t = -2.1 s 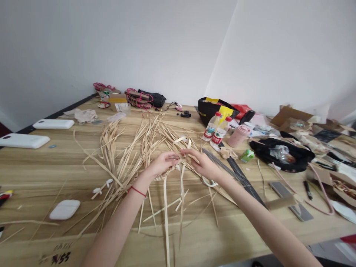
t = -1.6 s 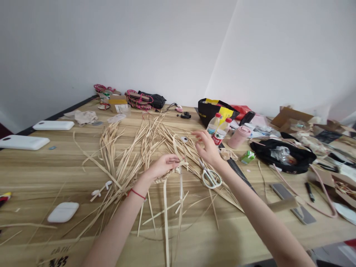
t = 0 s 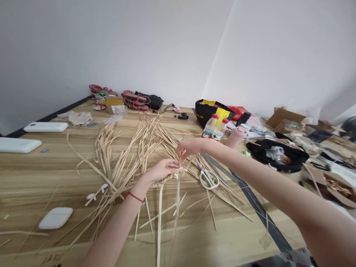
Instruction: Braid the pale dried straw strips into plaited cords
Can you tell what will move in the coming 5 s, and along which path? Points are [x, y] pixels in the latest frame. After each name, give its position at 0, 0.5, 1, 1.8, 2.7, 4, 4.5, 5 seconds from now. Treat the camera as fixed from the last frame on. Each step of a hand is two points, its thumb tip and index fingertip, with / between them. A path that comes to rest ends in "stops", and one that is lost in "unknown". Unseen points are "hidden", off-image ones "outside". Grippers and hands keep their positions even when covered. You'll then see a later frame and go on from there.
pale straw braid with loose strip ends: [174, 175] [174, 175] [172, 169] [173, 164] [165, 155] [172, 162] stops
left hand: [181, 173]/[182, 166] [182, 172]/[182, 165] [178, 165]/[179, 158] [176, 159]/[175, 152] [166, 151]/[160, 145] [172, 158]/[172, 151] [173, 159]/[174, 152] [174, 160]/[175, 154]
right hand: [183, 163]/[180, 161] [184, 156]/[183, 158] [185, 141]/[182, 128] [177, 159]/[179, 154] [181, 207]/[183, 203] [176, 151]/[179, 150] [175, 153]/[175, 152] [177, 156]/[177, 157]

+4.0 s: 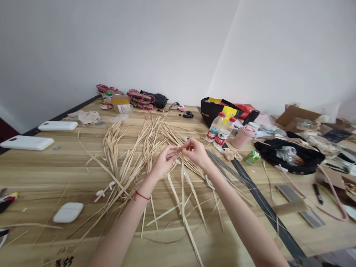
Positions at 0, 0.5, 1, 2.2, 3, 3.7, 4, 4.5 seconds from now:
right hand: [182, 150]/[185, 149] [182, 152]/[181, 150] [183, 155]/[183, 156] [187, 152]/[186, 152] [186, 155]/[187, 155] [186, 158]/[186, 154] [185, 153]/[187, 153] [183, 156]/[183, 153]

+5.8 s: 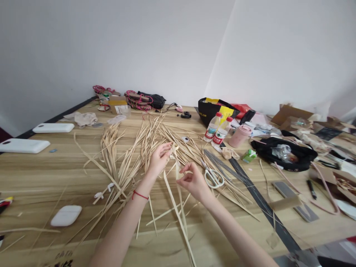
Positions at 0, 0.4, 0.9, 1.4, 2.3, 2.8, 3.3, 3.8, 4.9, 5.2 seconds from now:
pale straw braid with loose strip ends: [173, 153] [173, 157] [173, 156] [173, 157] [175, 159] [174, 161] [173, 164] [170, 166] [169, 169] [169, 169]
left hand: [172, 151]/[172, 144] [172, 152]/[173, 145] [174, 152]/[174, 145] [174, 152]/[174, 146] [177, 153]/[175, 149] [176, 154]/[176, 150] [177, 154]/[176, 153] [175, 152]/[173, 153] [174, 157]/[179, 152] [176, 159]/[180, 158]
right hand: [178, 181]/[185, 171] [175, 197]/[179, 182] [180, 171]/[179, 164] [176, 166]/[177, 170] [177, 162]/[176, 166] [178, 162]/[180, 168] [176, 165]/[177, 167] [173, 169]/[175, 173] [179, 166]/[182, 169] [180, 166]/[182, 170]

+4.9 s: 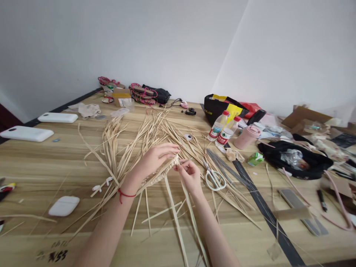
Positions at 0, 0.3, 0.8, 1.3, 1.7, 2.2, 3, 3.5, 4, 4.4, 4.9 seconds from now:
pale straw braid with loose strip ends: [169, 168] [169, 169] [168, 172] [170, 172] [176, 166] [176, 167] [175, 167] [182, 165] [179, 157] [171, 149] [172, 153]
left hand: [174, 156]/[181, 151] [177, 159]/[181, 158] [179, 160]/[176, 164] [179, 158]/[181, 154] [186, 154]/[185, 154] [185, 150]/[184, 152] [182, 154]/[182, 152] [186, 150]/[187, 154] [183, 142]/[185, 144] [172, 137]/[174, 138] [179, 140]/[180, 143]
right hand: [179, 166]/[182, 170] [180, 167]/[182, 170] [182, 167]/[184, 171] [183, 168]/[186, 172] [182, 167]/[187, 172] [183, 167]/[187, 171] [183, 166]/[186, 171] [184, 165]/[184, 168] [185, 165]/[184, 166] [192, 161]/[187, 159] [183, 167]/[182, 162]

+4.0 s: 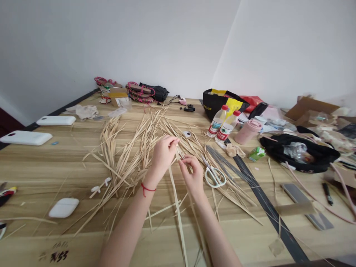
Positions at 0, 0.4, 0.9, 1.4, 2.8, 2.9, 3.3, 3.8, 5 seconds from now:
pale straw braid with loose strip ends: [176, 155] [166, 147] [168, 151] [170, 159] [173, 161] [174, 161] [175, 160] [172, 161] [175, 164]
left hand: [178, 140]/[181, 142] [167, 135]/[170, 136] [174, 138]/[176, 141] [180, 145]/[182, 147] [179, 152]/[177, 154] [180, 152]/[177, 154] [183, 148]/[178, 156] [173, 149]/[175, 145] [184, 152]/[180, 149]
right hand: [182, 163]/[181, 164] [189, 159]/[183, 157] [179, 165]/[178, 160] [185, 161]/[181, 157] [191, 158]/[187, 159] [191, 158]/[187, 158] [192, 159]/[188, 159] [190, 158]/[186, 159] [189, 159]/[185, 160]

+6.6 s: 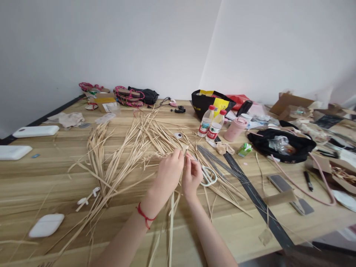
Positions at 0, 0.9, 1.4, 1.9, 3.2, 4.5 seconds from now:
pale straw braid with loose strip ends: [184, 151] [172, 158] [171, 159] [169, 160] [166, 162] [164, 162]
left hand: [180, 160]/[185, 155] [184, 182]/[190, 187] [176, 155]/[172, 154] [177, 156]/[172, 148] [173, 149]/[173, 150] [170, 148]/[171, 147]
right hand: [188, 162]/[186, 160] [187, 158]/[185, 159] [183, 159]/[180, 159] [181, 162]/[183, 157] [182, 160]/[179, 161] [178, 197]/[177, 196]

